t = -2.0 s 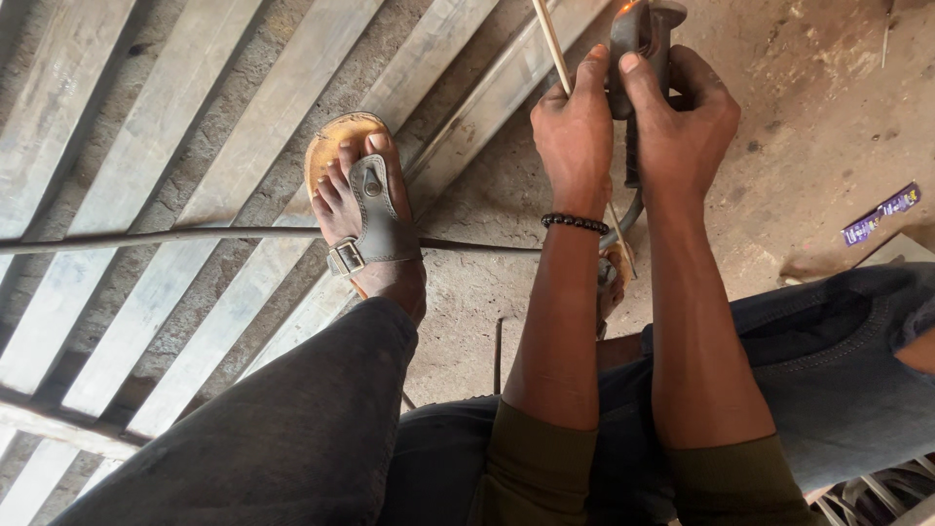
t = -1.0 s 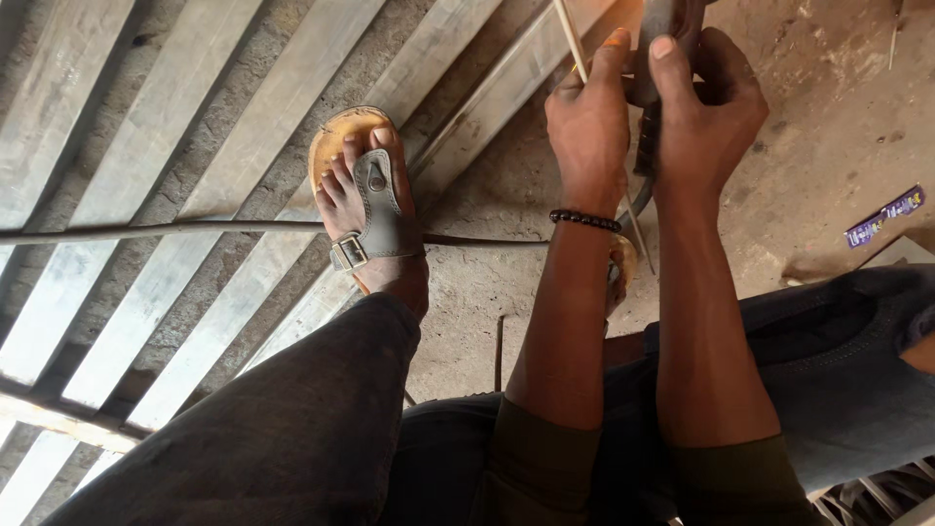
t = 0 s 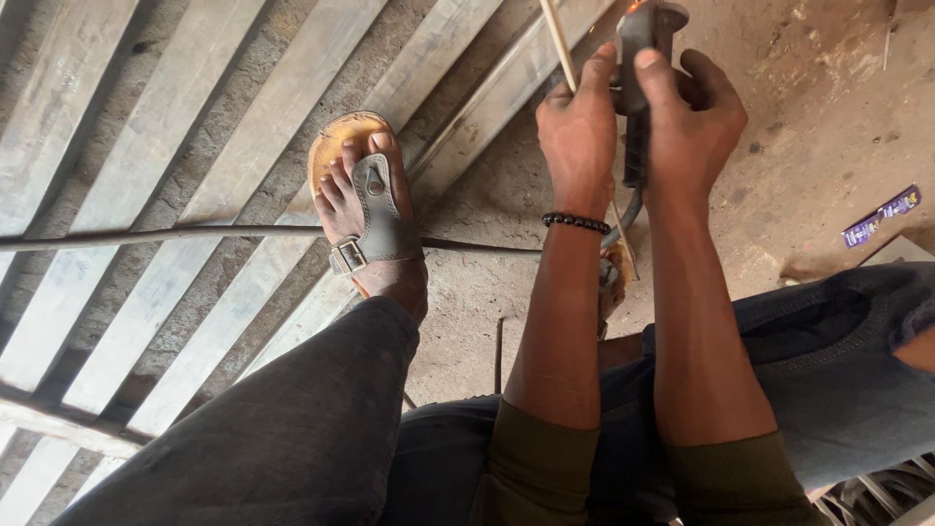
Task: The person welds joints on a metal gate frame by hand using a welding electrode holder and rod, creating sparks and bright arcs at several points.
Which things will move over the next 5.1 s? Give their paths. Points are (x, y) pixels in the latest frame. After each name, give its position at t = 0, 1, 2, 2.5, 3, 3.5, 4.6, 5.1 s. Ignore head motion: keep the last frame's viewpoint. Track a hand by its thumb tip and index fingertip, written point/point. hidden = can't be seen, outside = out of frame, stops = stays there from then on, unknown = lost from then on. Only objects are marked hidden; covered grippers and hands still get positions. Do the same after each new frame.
black welding electrode holder: (640, 70) (781, 83) (800, 173) (913, 131) (934, 136) (848, 146) outside outside
thin tan welding rod: (581, 114) hidden outside hidden hidden hidden hidden outside
left hand: (604, 46)/(611, 83) outside outside unknown
right hand: (652, 58)/(660, 64) (890, 44)/(789, 41) (824, 212)/(747, 161) outside/(816, 105) outside/(831, 96) (867, 265)/(766, 143) outside outside/(934, 148)

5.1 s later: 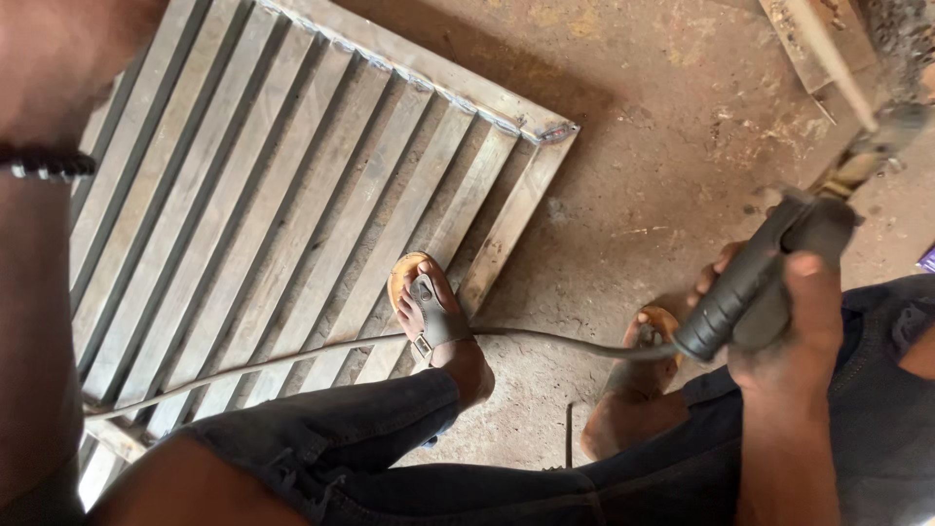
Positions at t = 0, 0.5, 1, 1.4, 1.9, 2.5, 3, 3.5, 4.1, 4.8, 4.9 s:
black welding electrode holder: (782, 256) (812, 193) (844, 197) (761, 295) (651, 279) (579, 322) (598, 327) (594, 331) (598, 339) (639, 353) (632, 353)
thin tan welding rod: (825, 51) (654, 27) (665, 77) (673, 119) (624, 125) (565, 188) (581, 180) (579, 182) (579, 195) (599, 195) (596, 185)
thin tan welding rod: hidden hidden hidden (686, 31) (581, 245) (489, 433) (510, 413) (508, 412) (489, 428) (504, 428) (497, 436)
right hand: (813, 257)/(761, 223) (832, 255)/(766, 228) (852, 213)/(786, 204) (797, 313)/(741, 283) (584, 322)/(668, 254) (534, 369)/(612, 287) (541, 377)/(610, 333) (535, 373)/(606, 326) (539, 391)/(593, 330) (565, 402)/(599, 354) (554, 398)/(613, 336)

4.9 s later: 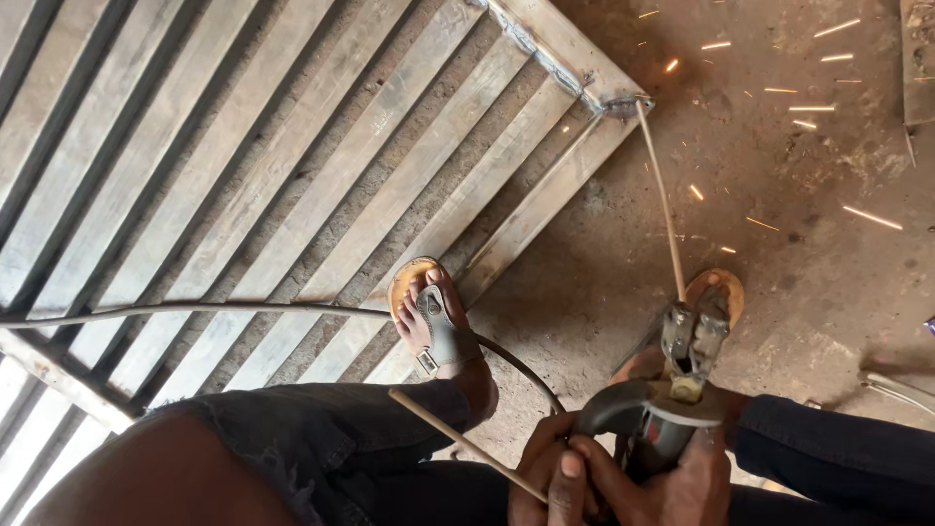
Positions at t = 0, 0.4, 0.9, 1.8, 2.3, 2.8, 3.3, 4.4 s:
black welding electrode holder: (678, 402) (666, 394) (696, 411) (626, 374) (629, 376) (630, 372) (630, 366) (631, 373)
thin tan welding rod: (663, 202) (643, 206) (727, 175) (638, 193) (635, 200) (643, 193) stops
thin tan welding rod: (489, 460) (484, 471) (494, 466) (504, 447) stops
left hand: (563, 442)/(582, 430) (562, 455)/(578, 425) (564, 448)/(577, 411) (550, 421)/(566, 394) stops
right hand: (580, 440)/(653, 377) (581, 446)/(633, 384) (597, 434)/(679, 374) (553, 411)/(628, 356) (555, 418)/(627, 378) (556, 410)/(627, 361) stops

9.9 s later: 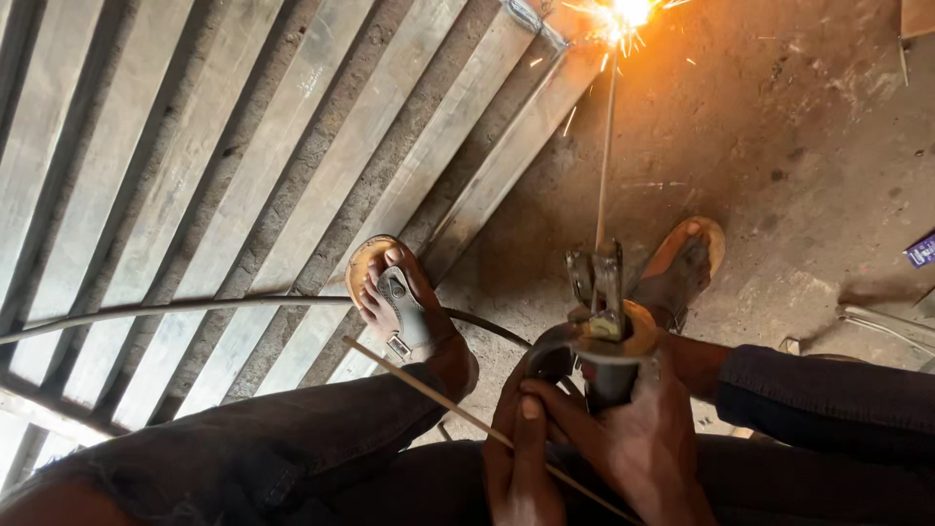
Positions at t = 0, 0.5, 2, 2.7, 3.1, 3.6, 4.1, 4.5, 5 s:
black welding electrode holder: (606, 343) (597, 338) (587, 325) (591, 321) (592, 318) (595, 316) (597, 318) stops
thin tan welding rod: (606, 146) (595, 142) (586, 139) (589, 142) (588, 139) (592, 130) (596, 130) (598, 136) (602, 118)
left hand: (524, 397)/(535, 361) (518, 393)/(537, 358) (514, 390)/(541, 361) (516, 384)/(543, 358) (518, 384)/(538, 353) (517, 380)/(538, 351) (517, 378)/(539, 352) (527, 385)/(539, 346) (524, 386)/(531, 343)
right hand: (531, 390)/(593, 328) (524, 386)/(601, 319) (523, 381)/(590, 306) (522, 373)/(592, 304) (526, 372)/(599, 301) (526, 374)/(599, 312) (524, 367)/(597, 300) (528, 370)/(599, 301) (529, 374)/(605, 299)

